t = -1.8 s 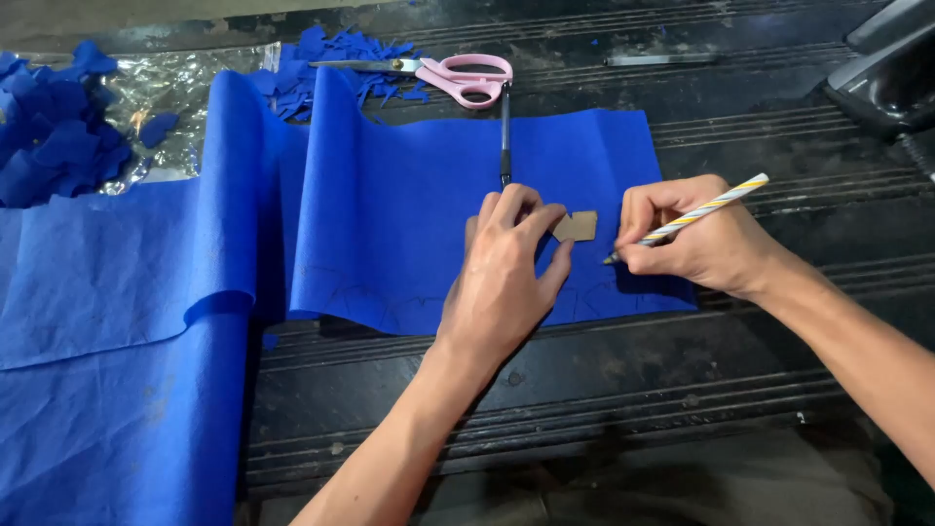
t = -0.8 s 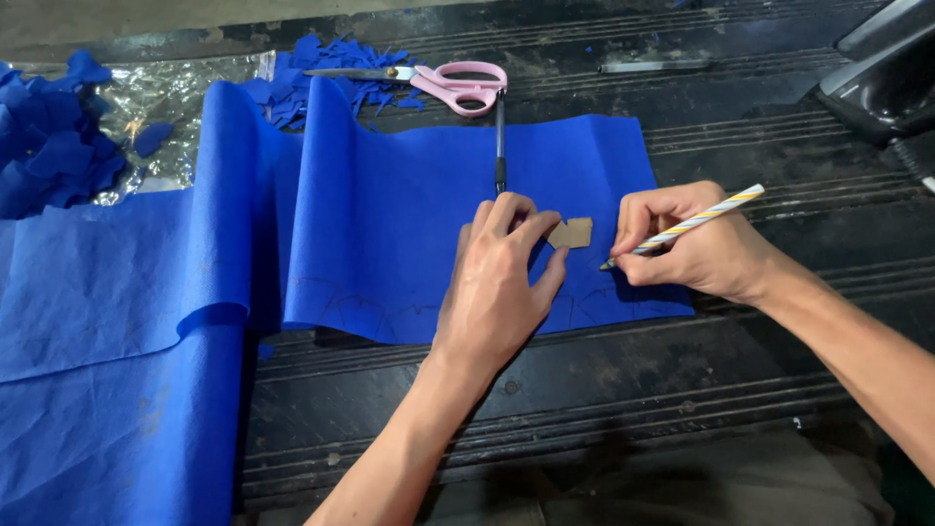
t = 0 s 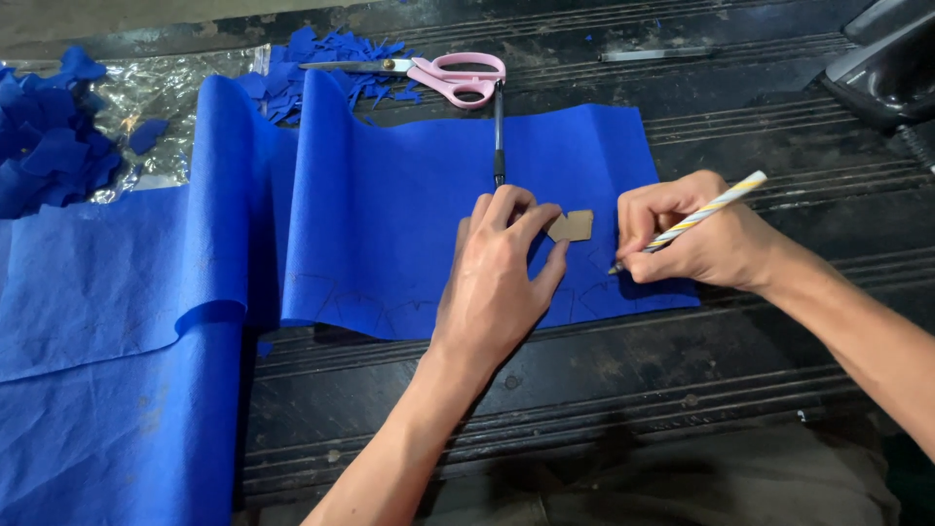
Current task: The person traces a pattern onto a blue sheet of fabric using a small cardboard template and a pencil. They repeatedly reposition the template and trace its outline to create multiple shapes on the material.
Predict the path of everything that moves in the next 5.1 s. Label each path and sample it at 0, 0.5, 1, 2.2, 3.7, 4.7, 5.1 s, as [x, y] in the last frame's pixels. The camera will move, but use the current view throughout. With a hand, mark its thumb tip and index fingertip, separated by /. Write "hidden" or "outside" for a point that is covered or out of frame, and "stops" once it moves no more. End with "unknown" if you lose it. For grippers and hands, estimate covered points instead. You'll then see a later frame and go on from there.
yellow and white striped pen: [688, 222] [687, 225] [688, 226] [705, 239] [689, 253] stops
right hand: [623, 270]/[651, 262] [620, 263]/[640, 262] [623, 263]/[646, 263] [623, 252]/[623, 244] stops

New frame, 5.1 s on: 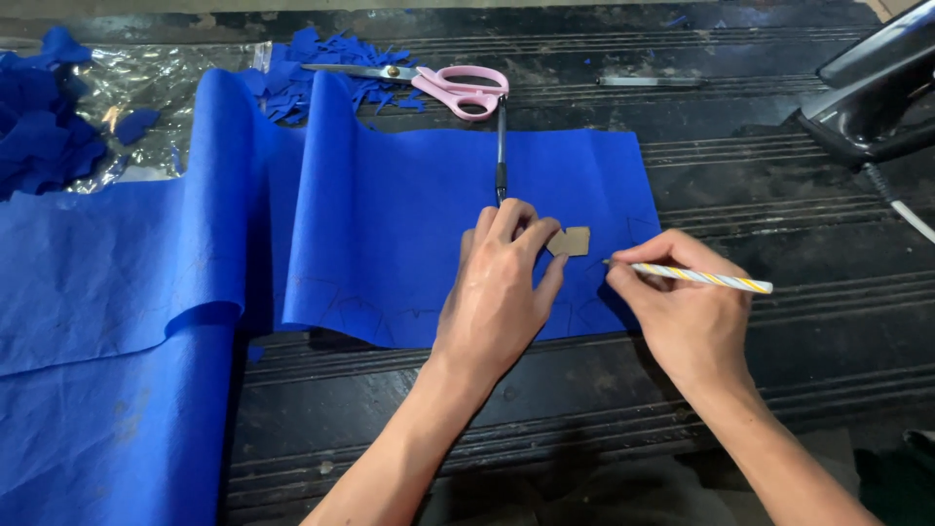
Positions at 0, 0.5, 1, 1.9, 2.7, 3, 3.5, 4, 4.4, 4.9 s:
yellow and white striped pen: [688, 275] [685, 277] [769, 277] [700, 247] [700, 249] [704, 251] [712, 251] [706, 255] stops
left hand: [561, 257]/[553, 236] [561, 254]/[553, 233] [563, 258]/[560, 236] [615, 317]/[586, 245] stops
right hand: [617, 268]/[622, 263] [608, 269]/[619, 266] [689, 247]/[695, 240] [618, 267]/[634, 263] [617, 264]/[637, 264] [618, 275]/[645, 273] [622, 269]/[646, 265] [620, 268]/[642, 267] [618, 274]/[641, 272] [622, 265]/[643, 268]

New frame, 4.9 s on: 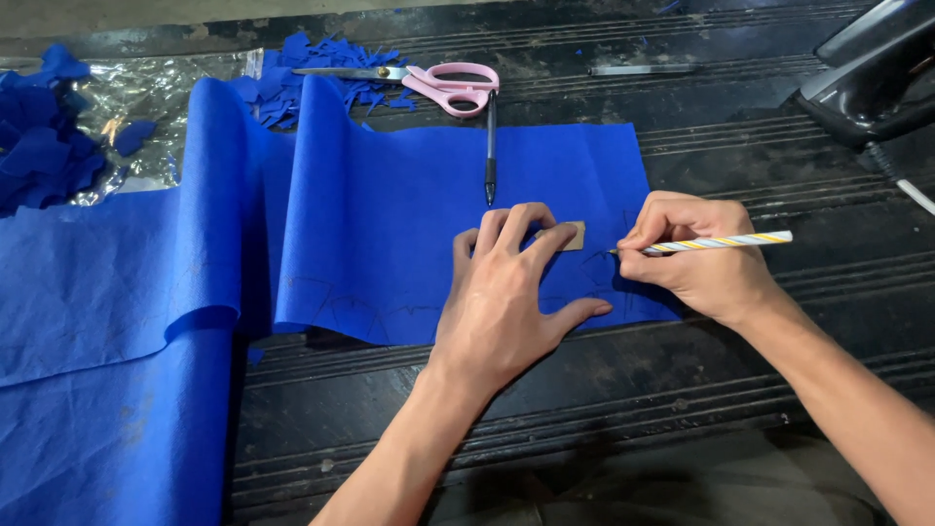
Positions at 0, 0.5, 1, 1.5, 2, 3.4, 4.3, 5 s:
yellow and white striped pen: [701, 244] [745, 245] [719, 276] [700, 285] [693, 287] [697, 289] [701, 287] [742, 245]
small cardboard template: [568, 237] [573, 236] hidden hidden hidden [578, 256] [579, 256] [568, 253]
blue fabric sheet: [431, 229] [442, 251] [441, 252] [438, 243] stops
left hand: [608, 309]/[576, 239] [623, 298]/[582, 234] [629, 305]/[614, 227] [624, 311]/[614, 238] [619, 313]/[614, 235] [625, 309]/[618, 228] [627, 307]/[618, 227] [615, 305]/[609, 224]
right hand: [617, 255]/[638, 258] [657, 232]/[667, 227] [643, 253]/[649, 255] [634, 255]/[638, 259] [631, 256]/[637, 264] [636, 257]/[641, 264] [648, 250]/[650, 264] [658, 250]/[673, 245]

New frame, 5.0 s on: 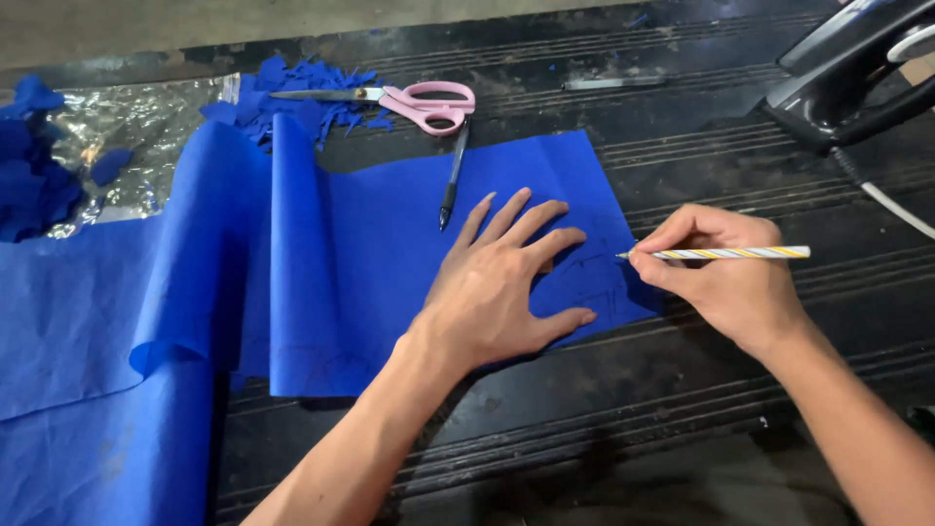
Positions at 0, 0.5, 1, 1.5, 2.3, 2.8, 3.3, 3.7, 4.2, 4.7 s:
yellow and white striped pen: [713, 254] [698, 249] [699, 250] [701, 257] [702, 262] [703, 265] [706, 267] [706, 267] [733, 263] [685, 309]
left hand: [591, 318]/[583, 238] [594, 316]/[589, 238] [596, 317]/[589, 238] [594, 318]/[592, 234] [594, 320]/[591, 239] [594, 320]/[591, 237] [597, 319]/[593, 238] [594, 320]/[594, 239] [606, 307]/[600, 230] [596, 307]/[600, 227]
right hand: [633, 261]/[647, 256] [622, 257]/[637, 256] [623, 257]/[640, 258] [624, 263]/[645, 268] [621, 272]/[648, 277] [621, 274]/[651, 281] [624, 282]/[660, 285] [623, 276]/[656, 283] [650, 242]/[666, 246] [613, 283]/[623, 290]

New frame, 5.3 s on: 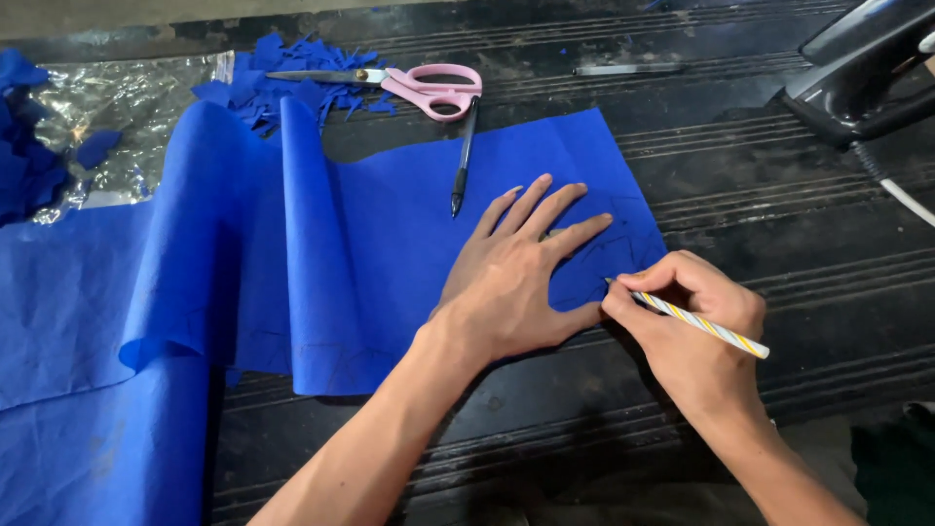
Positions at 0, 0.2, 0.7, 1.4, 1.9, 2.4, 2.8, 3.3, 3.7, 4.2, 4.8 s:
yellow and white striped pen: [688, 317] [694, 318] [698, 315] [711, 312] [705, 313] [704, 312] [708, 312] [703, 312] [750, 318] [735, 248] [721, 265]
small cardboard template: hidden hidden hidden [553, 233] [555, 232] [555, 233] [554, 233] [555, 233] [555, 236] [554, 249] [553, 275]
left hand: [603, 300]/[610, 219] [605, 305]/[609, 219] [611, 309]/[608, 216] [616, 310]/[611, 218] [615, 309]/[611, 218] [616, 310]/[612, 216] [616, 310]/[611, 218] [617, 310]/[611, 217] [617, 314]/[609, 220] [561, 260]/[561, 220] [565, 286]/[563, 256]
right hand: [618, 278]/[629, 296] [626, 272]/[639, 294] [633, 271]/[646, 291] [644, 270]/[654, 286] [638, 270]/[647, 283] [637, 271]/[645, 281] [642, 270]/[652, 280] [638, 269]/[648, 284] [699, 250]/[712, 256] [650, 241]/[641, 226] [660, 254]/[643, 223]

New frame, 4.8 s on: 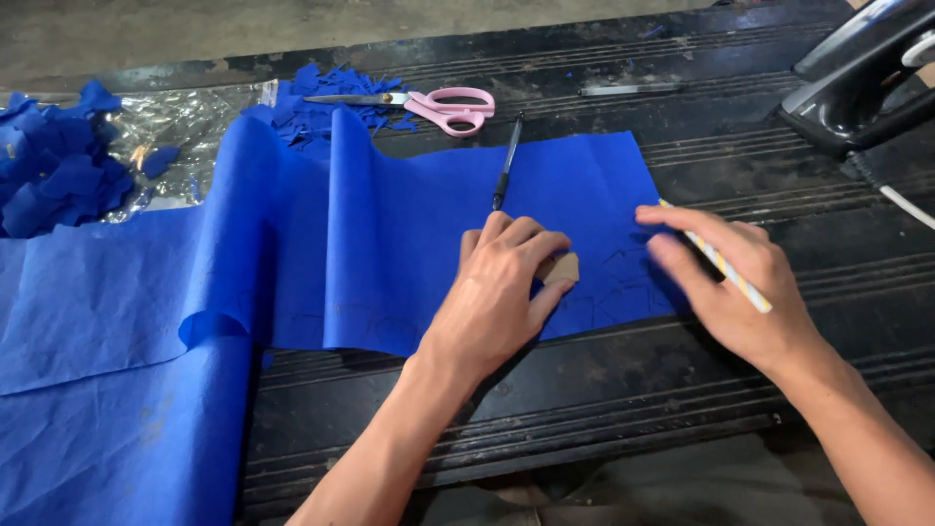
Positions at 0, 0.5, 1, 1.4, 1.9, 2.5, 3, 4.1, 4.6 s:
yellow and white striped pen: [714, 256] [680, 264] [673, 280] [694, 272] [672, 279] [670, 280] [680, 276] [728, 276] [673, 295]
small cardboard template: [560, 269] [574, 275] [586, 279] stops
left hand: [570, 279]/[569, 252] [564, 268]/[570, 249] [570, 276]/[570, 268] [579, 276]/[571, 267] [575, 275]/[567, 266] [573, 275]/[566, 265] [574, 275]/[566, 266] [572, 280]/[588, 271] [557, 258]/[581, 270]
right hand: [658, 247]/[642, 219] [621, 256]/[603, 242] [606, 290]/[601, 262] [630, 267]/[618, 247] [606, 283]/[599, 260] [604, 283]/[599, 261] [611, 278]/[607, 256] [692, 220]/[647, 265] [598, 295]/[612, 295]

